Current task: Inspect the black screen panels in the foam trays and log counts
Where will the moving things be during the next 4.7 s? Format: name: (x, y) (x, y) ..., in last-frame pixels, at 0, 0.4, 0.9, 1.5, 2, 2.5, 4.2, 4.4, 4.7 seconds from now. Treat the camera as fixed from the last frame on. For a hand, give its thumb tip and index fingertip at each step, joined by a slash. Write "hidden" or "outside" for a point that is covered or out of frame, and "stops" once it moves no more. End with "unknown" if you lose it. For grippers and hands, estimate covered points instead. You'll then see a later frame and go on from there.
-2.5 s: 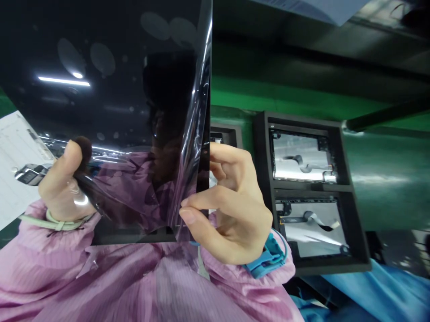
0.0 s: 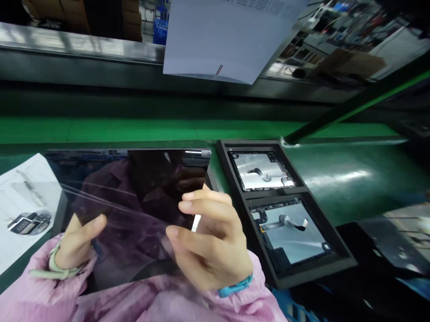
black screen panel with clear film: (133, 215) (134, 210) (154, 210) (143, 223) (110, 216) (111, 219) (111, 246) stops
black screen panel with clear film: (188, 191) (188, 191) (188, 191) (188, 191) (179, 209) (180, 207) (139, 184) (121, 179) (124, 183)
left hand: (109, 210)/(106, 184) (111, 211)/(112, 193) (129, 244)/(131, 223) (111, 215)/(118, 213) (95, 203)/(93, 190) (98, 210)/(84, 184) (90, 161)/(100, 159) (72, 160)/(84, 153) (94, 165)/(106, 158)
right hand: (180, 232)/(169, 237) (181, 213)/(172, 228) (179, 205)/(189, 221) (171, 189)/(178, 176) (181, 194)/(196, 177) (184, 193)/(201, 177) unknown

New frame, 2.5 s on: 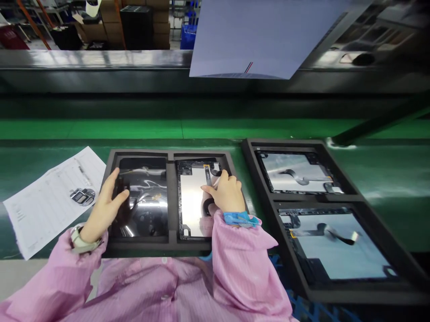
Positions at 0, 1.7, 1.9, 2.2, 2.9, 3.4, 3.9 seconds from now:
black screen panel with clear film: (140, 199) (140, 217) stops
black screen panel with clear film: (200, 199) (163, 168) (148, 163) (150, 167) (137, 163) (155, 176) (146, 172)
left hand: (130, 189)/(120, 169) (128, 148)/(134, 148) (115, 147)/(123, 142) (131, 152)/(139, 147) (127, 152)/(138, 149) (160, 169)/(162, 171) (147, 158)/(158, 163)

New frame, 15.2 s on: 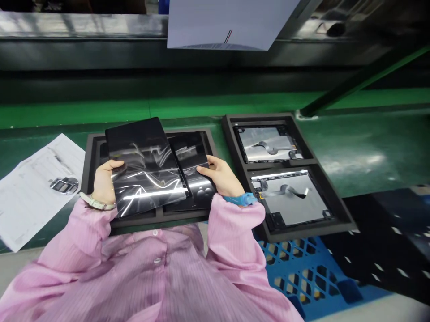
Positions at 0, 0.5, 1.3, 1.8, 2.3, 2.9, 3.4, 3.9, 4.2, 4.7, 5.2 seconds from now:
black screen panel with clear film: (144, 167) (181, 171) hidden hidden hidden hidden hidden hidden hidden hidden hidden
black screen panel with clear film: (191, 170) (352, 144) (164, 165) (164, 169) (165, 169) (166, 169) (167, 167) (169, 167) (162, 167) (149, 168) (150, 162)
left hand: (121, 158)/(122, 160) (165, 150)/(172, 153) (147, 173)/(145, 161) (146, 179)/(148, 171) (143, 184)/(147, 176) (142, 187)/(147, 179) (142, 188)/(150, 181) (143, 187)/(148, 178) (138, 185)/(139, 181) (137, 188)/(133, 181) (134, 178)/(133, 175)
right hand: (194, 164)/(198, 157) (342, 167)/(382, 154) (190, 156)/(190, 146) (200, 146)/(198, 151) (190, 199)/(179, 199) (150, 168)/(125, 161) (136, 167)/(126, 170) (143, 188)/(142, 171) (169, 219)/(177, 173) (185, 201)/(176, 196) (178, 202)/(167, 204)

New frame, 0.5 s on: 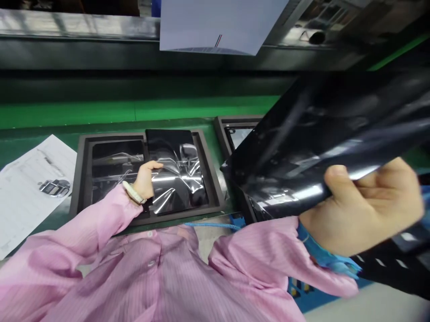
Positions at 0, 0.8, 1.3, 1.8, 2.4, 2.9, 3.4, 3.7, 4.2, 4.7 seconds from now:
black screen panel with clear film: (329, 143) (157, 166) (157, 169) (158, 169) (160, 170) (160, 167) (162, 168) (155, 168) (142, 169) (143, 163)
left hand: (159, 150)/(166, 154) (140, 174)/(138, 162) (139, 180)/(141, 172) (136, 185)/(141, 177) (135, 188)/(141, 180) (135, 189)/(144, 181) (136, 188)/(141, 179) (132, 186)/(133, 182) (130, 189)/(126, 182) (128, 179)/(126, 176)
right hand: (321, 164)/(354, 152) (183, 156)/(183, 146) (192, 146)/(190, 152) (182, 198)/(171, 198) (142, 169)/(117, 162) (128, 168)/(119, 171) (136, 189)/(134, 172) (162, 219)/(169, 173) (177, 200)/(169, 195) (171, 202)/(160, 204)

